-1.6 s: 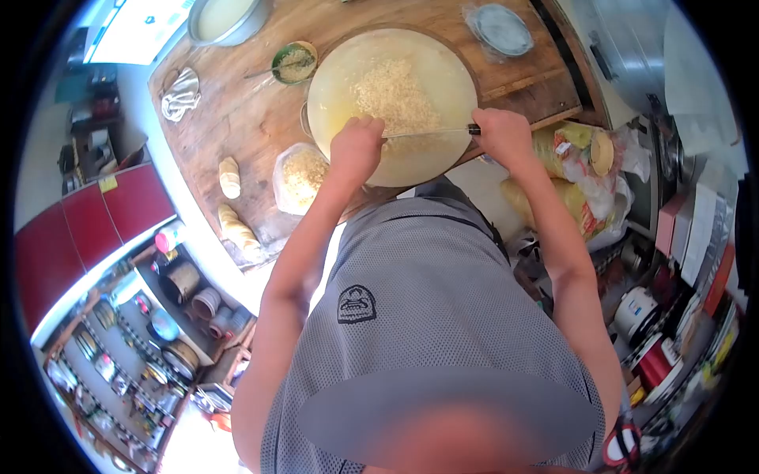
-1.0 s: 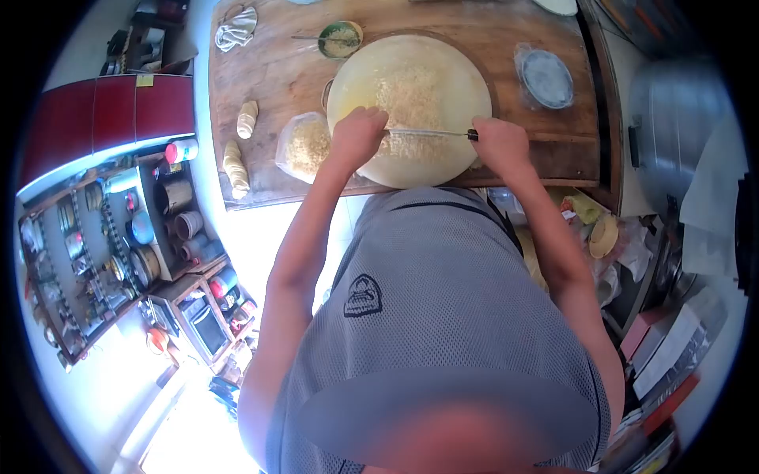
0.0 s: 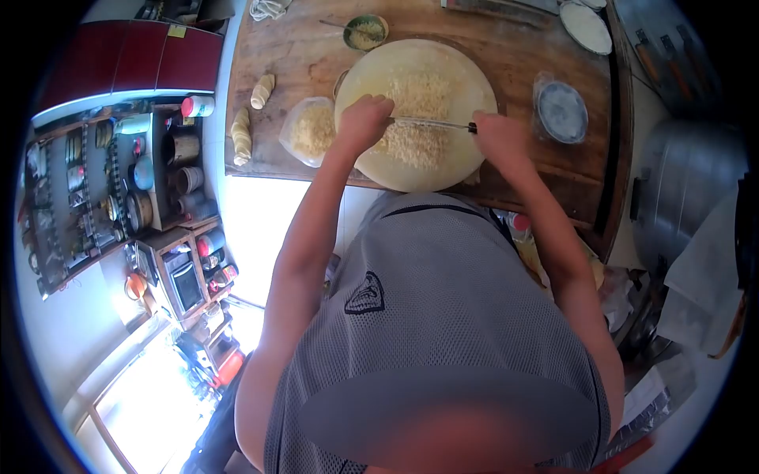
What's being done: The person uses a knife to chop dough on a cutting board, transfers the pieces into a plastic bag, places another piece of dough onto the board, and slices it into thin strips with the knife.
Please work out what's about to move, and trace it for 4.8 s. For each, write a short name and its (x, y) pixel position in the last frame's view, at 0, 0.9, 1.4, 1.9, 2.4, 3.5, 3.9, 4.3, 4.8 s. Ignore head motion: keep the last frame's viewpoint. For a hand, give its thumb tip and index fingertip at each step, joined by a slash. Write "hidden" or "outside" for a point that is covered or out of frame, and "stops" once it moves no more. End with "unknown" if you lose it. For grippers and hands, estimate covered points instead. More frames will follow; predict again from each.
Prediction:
cleaver with black handle: (434, 123) (429, 110) (433, 100) (433, 86) (435, 78) (419, 126) (389, 131) (391, 129) (396, 127)
left hand: (390, 120)/(382, 116) (388, 109)/(383, 104) (391, 102)/(385, 97) (388, 87)/(382, 82) (391, 79)/(384, 74) (391, 86)/(392, 78) (387, 92)/(393, 86) (391, 89)/(396, 84) (400, 85)/(405, 81)
right hand: (482, 127)/(484, 127) (478, 115)/(482, 115) (482, 103)/(483, 102) (481, 88)/(484, 88) (482, 77)/(482, 77) (433, 162)/(450, 163) (380, 168)/(395, 178) (378, 166)/(394, 178) (381, 163)/(396, 174)

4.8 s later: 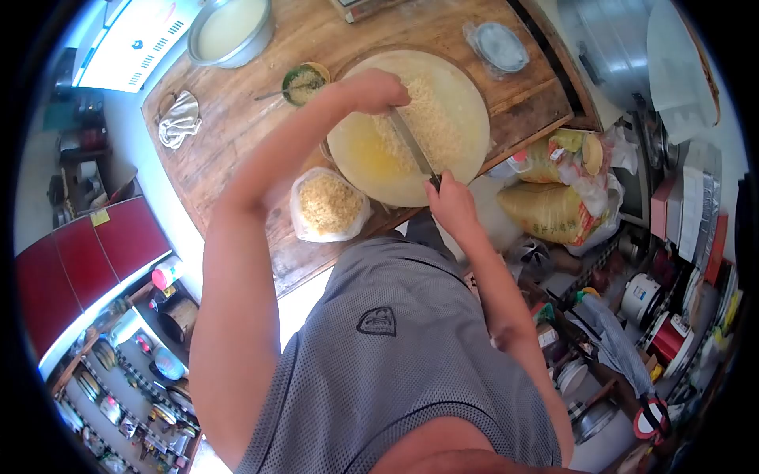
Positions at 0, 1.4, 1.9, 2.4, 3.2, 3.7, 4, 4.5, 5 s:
cleaver with black handle: (414, 146) (431, 136) (442, 134) (454, 132) (462, 129) (464, 131) (447, 157) (451, 177) (445, 123)
left hand: (386, 109)/(390, 102) (407, 104)/(411, 97) (419, 99)/(422, 92) (428, 92)/(430, 85) (435, 92)/(439, 86) (439, 96)/(444, 91) (406, 127)/(410, 123) (415, 180)/(411, 175) (405, 144)/(400, 140)
right hand: (426, 184)/(442, 185) (443, 176)/(457, 178) (453, 174)/(466, 176) (466, 171)/(478, 174) (474, 167)/(486, 169) (475, 168)/(486, 168) (471, 189)/(483, 184) (490, 172)/(494, 159) (482, 117)/(485, 104)

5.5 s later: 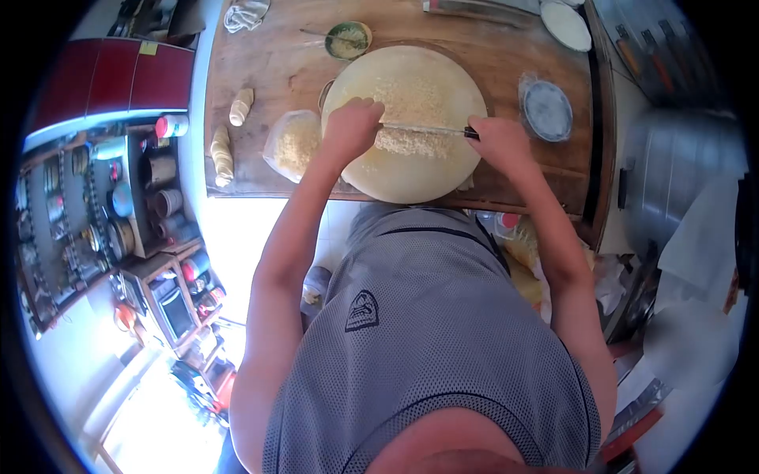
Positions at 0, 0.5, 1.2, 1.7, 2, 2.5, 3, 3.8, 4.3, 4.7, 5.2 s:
cleaver with black handle: (427, 129) (428, 121) (424, 112) (425, 102) (423, 98) (426, 88) (428, 80) (444, 104) (460, 135) (447, 150) (412, 165)
pile of chopped dough pieces: (413, 118) (413, 118) (413, 118) (413, 118) (413, 118) (413, 118) (413, 118) (389, 109) (398, 116) (417, 108) (409, 110)
left hand: (378, 126)/(372, 119) (380, 118)/(375, 113) (381, 113)/(375, 108) (381, 103)/(375, 98) (381, 99)/(375, 94) (379, 89)/(378, 85) (382, 83)/(376, 78) (444, 165)/(449, 133) (429, 128)/(420, 94) (378, 118)/(363, 85) (456, 166)/(450, 123)
right hand: (466, 137)/(476, 132) (469, 128)/(476, 121) (466, 119)/(472, 112) (469, 105)/(475, 100) (467, 102)/(473, 97) (468, 94)/(474, 86) (470, 84)/(475, 78) (458, 162)/(465, 168) (479, 191)/(487, 193) (507, 181)/(513, 174) (475, 158)/(476, 156)

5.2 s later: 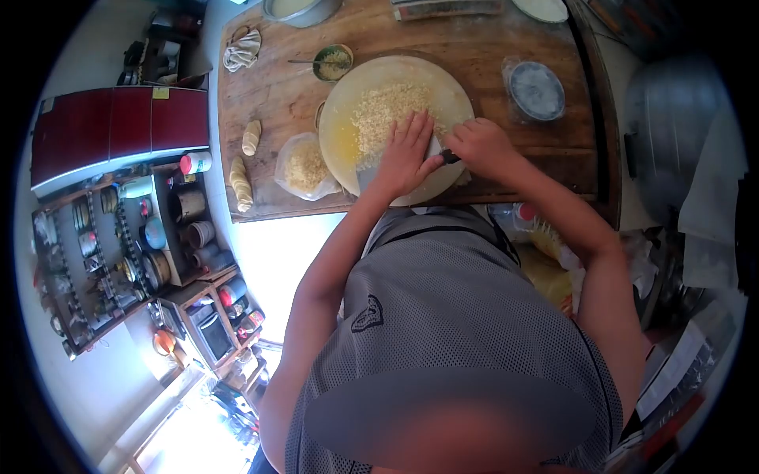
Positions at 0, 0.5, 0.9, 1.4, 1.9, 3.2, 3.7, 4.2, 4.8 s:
cleaver with black handle: (397, 166) (457, 149) (475, 165) (445, 182) (382, 181) (314, 227) (331, 238) (368, 210) (472, 180)
pile of chopped dough pieces: (389, 115) (395, 113) (398, 124) (403, 126) (394, 122) (405, 114) stops
left hand: (442, 159)/(430, 119) (410, 155)/(397, 121) (359, 119)/(354, 95) (382, 113)/(377, 87) (391, 160)/(373, 122) (315, 156)/(305, 138) (311, 168)/(309, 148) (268, 150)/(277, 137) (362, 97)/(367, 84)
right hand: (458, 148)/(458, 146) (528, 162)/(527, 158) (480, 217)/(487, 222) (433, 215)/(433, 226) (366, 206)/(367, 217) (318, 263)/(323, 267) (333, 279)/(339, 283) (358, 256)/(365, 259) (454, 215)/(456, 224)

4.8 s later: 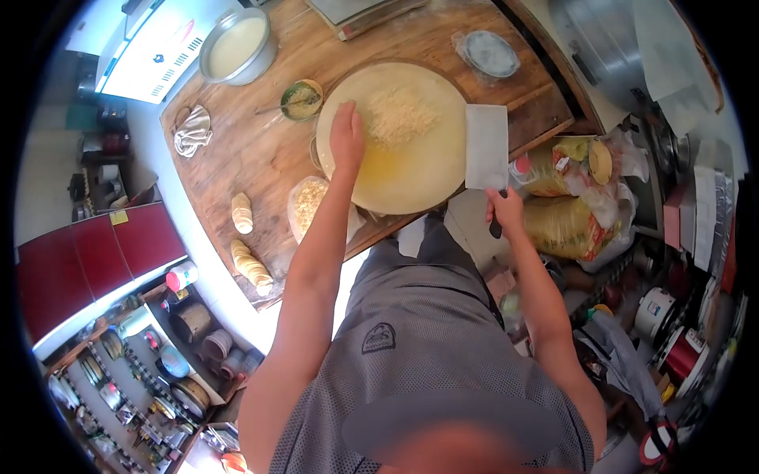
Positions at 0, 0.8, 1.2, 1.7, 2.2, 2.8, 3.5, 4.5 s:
cleaver with black handle: (486, 149) (425, 165) (389, 213) (351, 257) (387, 242) (479, 153) (464, 95) (385, 138)
pile of chopped dough pieces: (401, 115) (395, 131) (369, 173) (390, 103) (390, 103) (390, 103) (390, 103) (381, 158)
left hand: (356, 115)/(353, 102) (413, 136)/(386, 123) (382, 184)/(352, 165) (329, 209)/(310, 195) (331, 208)/(315, 187) (277, 203)/(283, 184) (337, 153)/(331, 141) (333, 155)/(325, 143)
right hand: (487, 187)/(491, 195) (432, 200)/(439, 205) (391, 252)/(398, 256) (364, 296)/(373, 296) (402, 289)/(408, 290) (474, 203)/(483, 205) (474, 128)/(483, 134) (428, 149)/(433, 133)

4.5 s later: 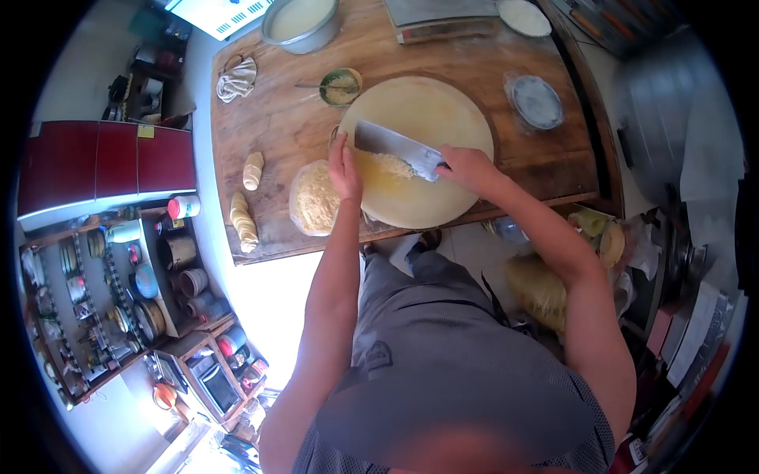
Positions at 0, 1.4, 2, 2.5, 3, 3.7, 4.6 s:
cleaver with black handle: (401, 148) (382, 182) (327, 223) (345, 247) (326, 263) (301, 260) (313, 245)
pile of chopped dough pieces: (391, 166) (366, 161) (308, 185) (314, 205) stops
left hand: (347, 148)/(345, 134) (369, 156)/(371, 138) (324, 192)/(318, 178) (327, 193)/(322, 169) (290, 174)/(303, 171) (282, 174)/(306, 166) (259, 204)/(286, 201)
right hand: (438, 173)/(448, 159) (364, 216)/(376, 227) (320, 258)/(335, 266) (341, 290)/(355, 299) (338, 308)/(345, 311) (322, 306)/(323, 303) (330, 292)/(330, 293)

